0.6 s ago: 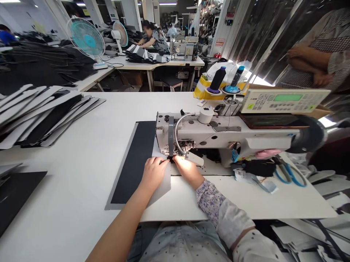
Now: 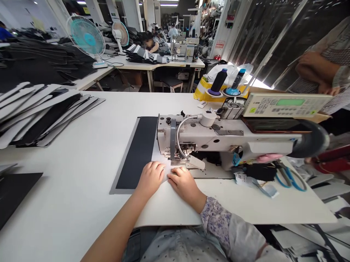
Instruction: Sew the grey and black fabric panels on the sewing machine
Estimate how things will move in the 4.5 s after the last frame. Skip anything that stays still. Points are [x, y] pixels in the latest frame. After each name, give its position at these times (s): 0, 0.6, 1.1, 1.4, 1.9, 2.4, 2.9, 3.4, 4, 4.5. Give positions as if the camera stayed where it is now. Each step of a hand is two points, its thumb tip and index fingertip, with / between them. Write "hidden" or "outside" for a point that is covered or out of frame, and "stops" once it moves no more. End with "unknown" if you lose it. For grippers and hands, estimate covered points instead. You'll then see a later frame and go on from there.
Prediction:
grey and black fabric panel with tabs: [141, 153] [144, 141] [142, 146] [126, 168] [126, 171] [127, 171] [129, 164] [128, 152] [124, 157] [107, 190]
small blue label: hidden hidden hidden [145, 145] [144, 145] [145, 146] [146, 142] [146, 133] [142, 134] [124, 154]
left hand: [162, 169]/[165, 167] [161, 159]/[163, 159] [160, 159]/[163, 158] [162, 171]/[171, 166] [165, 169]/[170, 166] [165, 189]/[171, 177] [164, 178]/[171, 174] [162, 162]/[166, 162] [161, 159]/[163, 156] [166, 167]/[171, 163]
right hand: [169, 180]/[167, 177] [170, 168]/[169, 161] [170, 168]/[169, 162] [167, 177]/[169, 181] [170, 180]/[173, 185] [173, 181]/[175, 186] [170, 179]/[170, 177] [170, 167]/[169, 163] [171, 165]/[172, 164] [172, 166]/[171, 167]

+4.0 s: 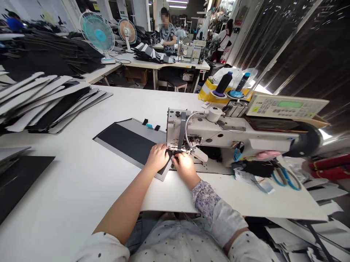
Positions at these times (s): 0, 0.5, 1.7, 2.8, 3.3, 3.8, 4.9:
grey and black fabric panel with tabs: [132, 146] [116, 174] hidden [166, 153] [166, 153] [123, 180] [114, 193]
long light grey fabric strip: hidden hidden hidden [346, 244] [232, 181] [154, 186] [153, 202]
small blue label: [149, 127] [132, 144] hidden hidden [123, 225] [105, 191] [107, 199]
left hand: [165, 152]/[167, 150] [170, 159]/[174, 156] unknown
right hand: [174, 158]/[175, 157] [175, 159]/[174, 160] [167, 178]/[171, 158] [302, 212]/[292, 213] outside [152, 194]/[151, 192] [156, 218]/[156, 215]

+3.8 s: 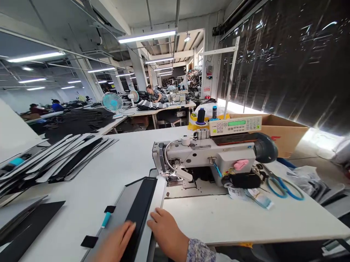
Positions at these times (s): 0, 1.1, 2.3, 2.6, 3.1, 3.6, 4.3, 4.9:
grey and black fabric panel with tabs: [125, 217] [115, 235] [119, 244] [121, 235] [131, 223] [137, 203] [143, 184] [146, 175]
long light grey fabric strip: [152, 218] [151, 237] [157, 254] [159, 251] [157, 246] [162, 231] [166, 186] [165, 182]
small blue label: [106, 219] [107, 226] [114, 231] [118, 226] [125, 208] [133, 190] [141, 168] [142, 160]
left hand: [134, 226]/[134, 227] [163, 181]/[164, 182] [165, 187]/[169, 184] [163, 189]/[169, 184] [169, 194]/[168, 185] [166, 194]/[169, 186] [165, 194]/[169, 187] [164, 196]/[168, 192]
right hand: [150, 227]/[149, 226] [154, 257]/[154, 253] [166, 250]/[164, 249] [169, 239]/[168, 242] [169, 220]/[169, 223] [170, 212]/[165, 215] [169, 228]/[166, 227] [170, 200]/[166, 198]

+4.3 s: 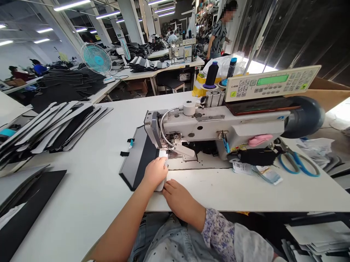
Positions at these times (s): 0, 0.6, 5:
grey and black fabric panel with tabs: [139, 156] [142, 147] hidden
small blue label: [131, 143] [133, 134] hidden
left hand: [162, 167]/[167, 160] [160, 169]/[165, 165] [158, 212]/[164, 205]
right hand: [166, 198]/[163, 196] [167, 173]/[164, 170] [168, 214]/[166, 199]

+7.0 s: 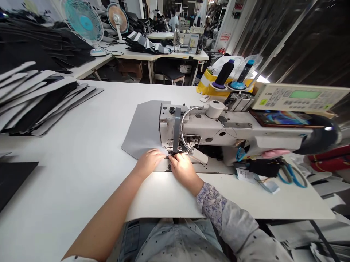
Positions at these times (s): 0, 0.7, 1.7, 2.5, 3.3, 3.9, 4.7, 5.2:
plain grey fabric panel: [144, 131] [144, 129] [102, 192] [107, 186] [124, 191] [121, 193] [109, 202] [116, 200]
black rectangular fabric panel: [13, 178] [13, 178] [13, 178] [13, 178] outside outside [112, 177] [129, 172]
left hand: [162, 158]/[166, 157] [163, 154]/[166, 156] [166, 166]/[171, 159] [164, 164]/[170, 157] outside [8, 210]/[26, 185] [167, 180]/[168, 163] [64, 175]/[62, 174]
right hand: [173, 161]/[169, 156] [172, 162]/[170, 155] [170, 168]/[172, 173] [168, 167]/[174, 174] [167, 174]/[177, 180] [169, 171]/[175, 177] [170, 169]/[175, 174] [141, 217]/[132, 214]

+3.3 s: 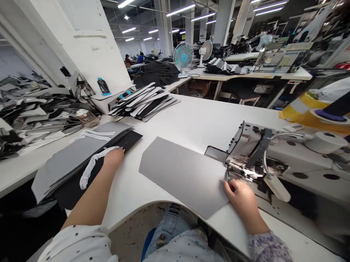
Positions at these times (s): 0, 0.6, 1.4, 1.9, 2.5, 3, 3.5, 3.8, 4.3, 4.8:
plain grey fabric panel: [183, 175] [182, 174] [174, 176] [177, 178] [180, 178] [177, 170] [180, 164] [181, 158] [186, 149] [186, 151]
black rectangular fabric panel: [98, 166] [134, 148] [187, 159] [187, 163] [189, 161] [195, 155] [196, 150] [198, 144] [201, 134] [201, 139]
left hand: [123, 151]/[121, 151] [141, 150]/[147, 142] [221, 188]/[226, 173] [155, 145]/[153, 144] [163, 149]/[160, 144] [217, 174]/[222, 165] [222, 172]/[233, 172] [218, 168]/[228, 172] [220, 156]/[222, 158] [214, 167]/[215, 164]
right hand: [224, 182]/[233, 193] [226, 181]/[232, 190] [228, 180]/[232, 188] [194, 201]/[188, 194] [195, 201]/[191, 193] [238, 176]/[232, 171] [232, 176]/[228, 175] [232, 177]/[228, 175] [231, 173]/[228, 168] [233, 170]/[232, 172]

